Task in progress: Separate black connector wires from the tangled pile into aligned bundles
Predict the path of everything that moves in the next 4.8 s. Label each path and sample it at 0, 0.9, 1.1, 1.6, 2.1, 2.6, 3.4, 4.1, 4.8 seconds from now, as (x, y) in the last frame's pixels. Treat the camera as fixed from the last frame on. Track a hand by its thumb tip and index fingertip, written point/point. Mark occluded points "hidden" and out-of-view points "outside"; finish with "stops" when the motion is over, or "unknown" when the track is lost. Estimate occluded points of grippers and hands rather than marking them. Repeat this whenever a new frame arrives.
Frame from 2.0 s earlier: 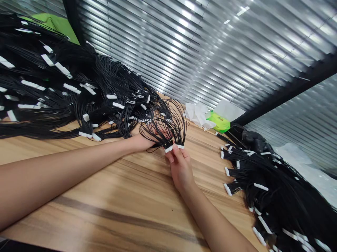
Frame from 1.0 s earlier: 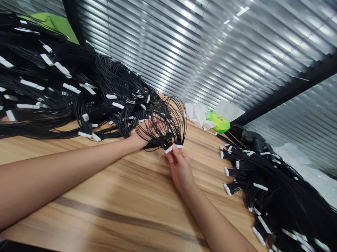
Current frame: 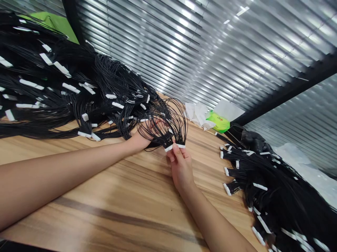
looped black wire bundle with white connectors: (167, 127) (184, 126) (184, 126) (185, 127) (183, 126) (182, 126) (178, 129) (178, 127) (182, 123)
right hand: (174, 143)/(170, 144) (184, 140)/(181, 143) (183, 140)/(180, 143) (184, 140)/(181, 142) (182, 141)/(180, 143) (182, 141)/(180, 144) (175, 142)/(173, 146) (178, 141)/(175, 142) (183, 142)/(181, 150)

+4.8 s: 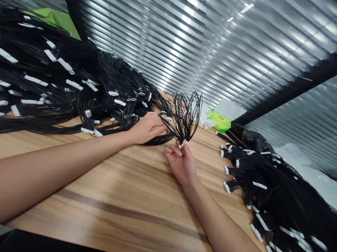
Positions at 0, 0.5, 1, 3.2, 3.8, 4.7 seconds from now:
looped black wire bundle with white connectors: (183, 120) (182, 121) (183, 121) (162, 127) (184, 125) (184, 125)
left hand: (167, 126)/(168, 132) (162, 118)/(162, 128) (164, 127)/(164, 124) unknown
right hand: (184, 139)/(182, 148) (185, 142)/(182, 147) (185, 140)/(183, 146) (171, 143)/(169, 152) (186, 138)/(183, 140) (183, 138)/(180, 141)

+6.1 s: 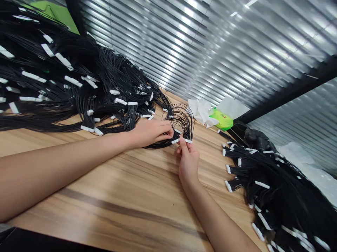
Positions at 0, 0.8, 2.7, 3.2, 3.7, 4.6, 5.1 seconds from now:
looped black wire bundle with white connectors: (180, 125) (179, 124) (162, 124) (162, 123) (160, 125) (158, 126) (161, 127)
left hand: (171, 137)/(170, 137) (173, 140)/(164, 138) (172, 133)/(170, 139) (171, 128)/(173, 127) (171, 134)/(172, 133) unknown
right hand: (181, 136)/(178, 141) (183, 136)/(179, 142) (173, 141)/(169, 147) (173, 140)/(171, 147) (171, 141)/(167, 147) (170, 141)/(168, 148) (175, 138)/(173, 146)

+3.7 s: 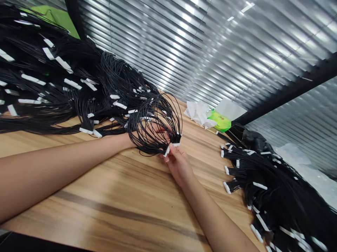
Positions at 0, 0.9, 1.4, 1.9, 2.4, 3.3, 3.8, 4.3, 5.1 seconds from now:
looped black wire bundle with white connectors: (158, 127) (156, 128) (160, 128) (182, 125) (181, 125) (180, 125) (174, 126) (177, 127) (168, 126)
right hand: (170, 143)/(166, 149) (169, 143)/(166, 150) (173, 140)/(172, 148) (186, 138)/(184, 141) (183, 138)/(180, 141) (188, 137)/(187, 144) (182, 142)/(181, 149) (182, 145)/(181, 150) (179, 140)/(179, 149)

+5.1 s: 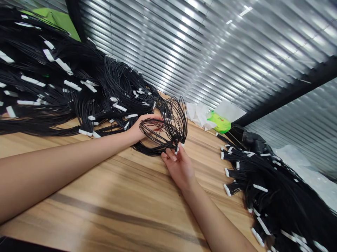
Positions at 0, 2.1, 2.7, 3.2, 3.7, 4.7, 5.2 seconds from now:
looped black wire bundle with white connectors: (168, 128) (151, 145) (169, 129) (157, 132) (160, 130) (155, 136) (165, 129)
right hand: (179, 142)/(179, 151) (173, 152)/(169, 153) (179, 141)/(179, 148) (171, 146)/(169, 153) (174, 144)/(173, 154) (170, 146)/(169, 155) (176, 142)/(173, 145)

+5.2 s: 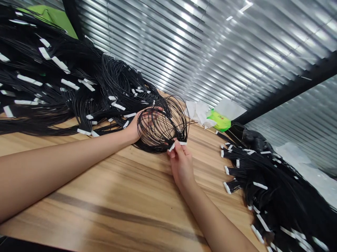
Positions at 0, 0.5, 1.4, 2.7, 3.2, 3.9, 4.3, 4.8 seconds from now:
looped black wire bundle with white connectors: (164, 127) (168, 127) (174, 127) (177, 130) (177, 130) (176, 129) (173, 126) (174, 127)
left hand: (158, 115)/(161, 110) (155, 107)/(153, 105) (157, 105)/(167, 119) (173, 139)/(174, 138) (173, 139)/(173, 139) (172, 139)/(171, 139) (173, 176)/(164, 168) (173, 138)/(178, 136)

